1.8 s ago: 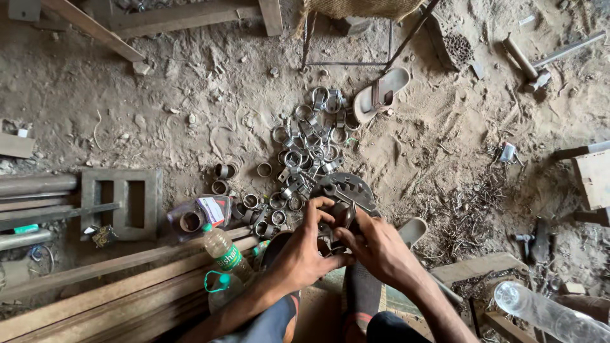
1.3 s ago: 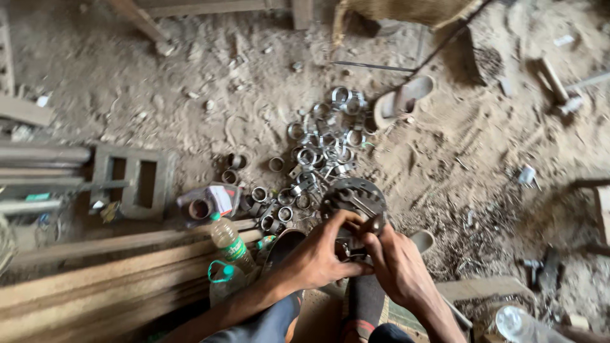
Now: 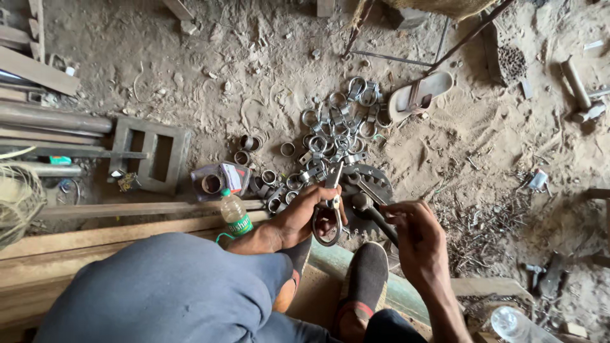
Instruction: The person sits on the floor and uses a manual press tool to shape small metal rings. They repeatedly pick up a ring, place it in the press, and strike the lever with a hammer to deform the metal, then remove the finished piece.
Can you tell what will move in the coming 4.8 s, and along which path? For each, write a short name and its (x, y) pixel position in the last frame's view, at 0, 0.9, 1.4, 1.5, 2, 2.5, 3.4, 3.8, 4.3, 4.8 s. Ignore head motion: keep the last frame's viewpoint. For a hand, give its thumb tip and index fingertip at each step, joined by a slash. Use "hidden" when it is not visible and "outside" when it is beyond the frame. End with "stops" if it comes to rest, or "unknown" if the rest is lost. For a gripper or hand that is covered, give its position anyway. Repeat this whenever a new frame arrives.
steel ring clamp with flat tab and bolt: (329, 210) (340, 209) (344, 211) (348, 209) (341, 201) (346, 206) (347, 207) (346, 209) (345, 210) (346, 204)
left hand: (338, 189)/(342, 202) (341, 196)/(348, 201) (348, 197)/(359, 197) (349, 202)/(359, 196) (344, 192)/(349, 196) (351, 200)/(359, 194) (352, 200)/(361, 198) (349, 201)/(359, 200) (349, 203)/(355, 202) (347, 206)/(345, 208)
right hand: (399, 220)/(388, 211) (363, 220)/(365, 206) (360, 218)/(362, 208) (362, 214)/(364, 201) (365, 214)/(360, 205) (361, 218)/(361, 216) (361, 216)/(361, 223) (357, 220)/(361, 225) (357, 212)/(356, 232) (356, 215)/(356, 225)

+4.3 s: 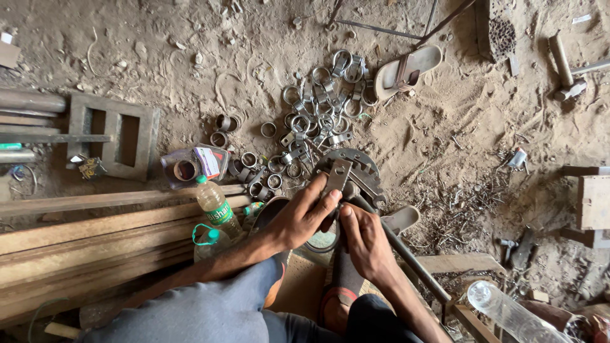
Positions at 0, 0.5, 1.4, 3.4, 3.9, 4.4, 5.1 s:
steel ring clamp with flat tab and bolt: (332, 202) (332, 194) (301, 174) (295, 175) (310, 182) (313, 185) (315, 187)
dark open-ended wrench: (363, 186) (363, 186) (359, 183) hidden (504, 277) (499, 269) (495, 250)
left hand: (336, 196)/(342, 193) (333, 197)/(331, 198) (306, 175)/(305, 177) (301, 189)/(314, 177) (316, 198)/(319, 197) (316, 196)/(319, 197) (319, 198)/(323, 199)
right hand: (345, 206)/(343, 226) (344, 209)/(343, 218) (376, 199)/(381, 181) unknown

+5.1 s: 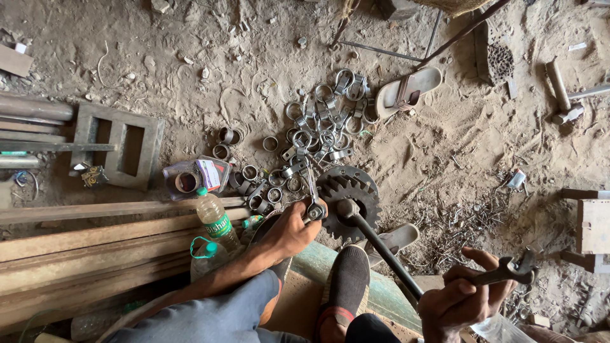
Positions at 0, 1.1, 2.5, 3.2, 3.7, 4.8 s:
steel ring clamp with flat tab and bolt: (315, 205) (312, 203) (322, 256) (306, 211) (312, 207) (286, 216)
dark open-ended wrench: (494, 275) (476, 263) (339, 242) (331, 229) hidden (329, 221)
left hand: (319, 216)/(323, 217) (318, 217)/(317, 218) (314, 264)/(317, 244) (307, 221)/(312, 208) (319, 220)/(318, 207) (305, 233)/(301, 220)
right hand: (480, 281)/(450, 275) (470, 274)/(439, 266) (347, 244)/(346, 240) (339, 240)/(345, 233) (395, 219)/(398, 214) (334, 227)/(343, 214)

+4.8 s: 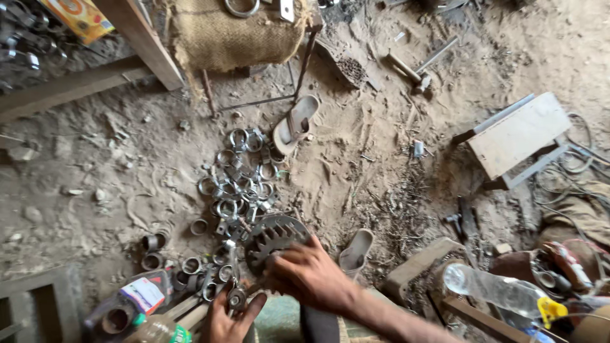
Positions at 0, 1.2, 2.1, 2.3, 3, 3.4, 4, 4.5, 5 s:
steel ring clamp with flat tab and bolt: (235, 293) (272, 308) (239, 276) (265, 293) (259, 298) (244, 283) (238, 274) (239, 271) (235, 286)
dark open-ended wrench: (261, 284) (275, 287) (264, 281) (293, 265) (268, 286) (266, 285) (280, 259) (273, 261) (266, 262)
left hand: (260, 301)/(253, 288) (277, 321)/(269, 307) (249, 288)/(239, 269) (268, 308)/(264, 290) (271, 325)/(265, 302) (259, 303)/(253, 288) (253, 284)/(252, 274) (236, 275)/(257, 276) (246, 280)/(243, 272)
right hand: (268, 287)/(272, 270) (281, 292)/(279, 277) (278, 286)/(286, 278) (307, 276)/(310, 256) (275, 300)/(273, 275) (272, 291)/(283, 280) (288, 266)/(293, 258) (341, 207)/(335, 213) (282, 270)/(287, 275)

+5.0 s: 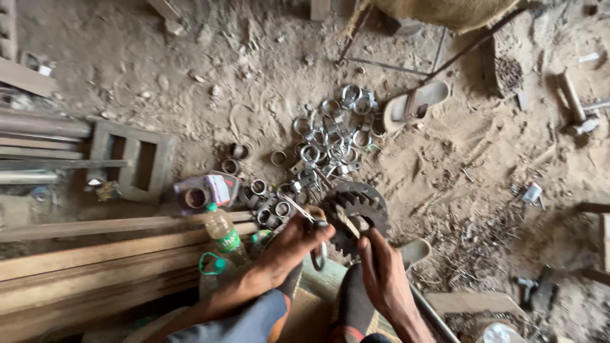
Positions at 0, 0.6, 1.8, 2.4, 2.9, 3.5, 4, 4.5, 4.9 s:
steel ring clamp with flat tab and bolt: (315, 229) (327, 245) (327, 249) (327, 255) (335, 305) (331, 333) (329, 297) (283, 238) (283, 256)
dark open-ended wrench: (349, 224) (355, 247) (346, 258) (361, 246) (361, 288) (345, 304) (356, 283) (316, 244) (341, 256)
left hand: (329, 230)/(324, 221) (328, 227)/(341, 242) (323, 224)/(337, 249) (331, 228)/(338, 254) (353, 281)/(334, 315) (355, 324)/outside (353, 270)/(347, 299) (279, 220)/(292, 231) (296, 215)/(303, 236)
right hand: (362, 240)/(361, 246) (346, 254)/(345, 237) (340, 264)/(336, 244) (380, 246)/(375, 237) (373, 289)/(373, 281) (352, 309)/(349, 299) (367, 293)/(375, 275) (330, 257)/(342, 244) (352, 270)/(362, 253)

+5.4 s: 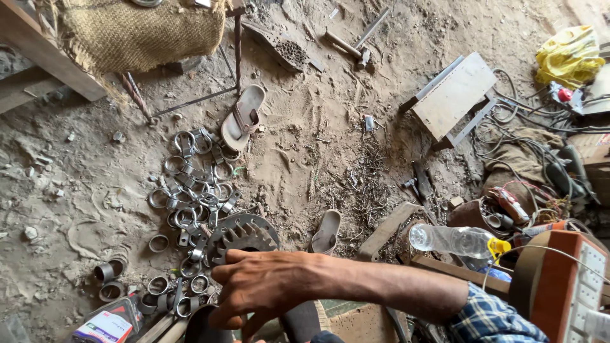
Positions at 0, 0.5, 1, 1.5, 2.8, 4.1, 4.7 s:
steel ring clamp with flat tab and bolt: outside outside outside outside (204, 313) (256, 336) (224, 328)
dark open-ended wrench: (244, 326) (267, 342) outside outside (217, 298) (247, 311) (233, 306)
left hand: (249, 296)/(257, 319) (277, 323)/outside (285, 330)/outside (282, 327)/outside (179, 291)/(207, 302) (255, 298)/(260, 330) (205, 296)/(230, 303)
right hand: outside/(243, 325) (279, 310)/(242, 295) outside/(244, 331) (253, 339)/(243, 339) (221, 304)/(238, 284) (251, 324)/(231, 301) (243, 317)/(240, 289)

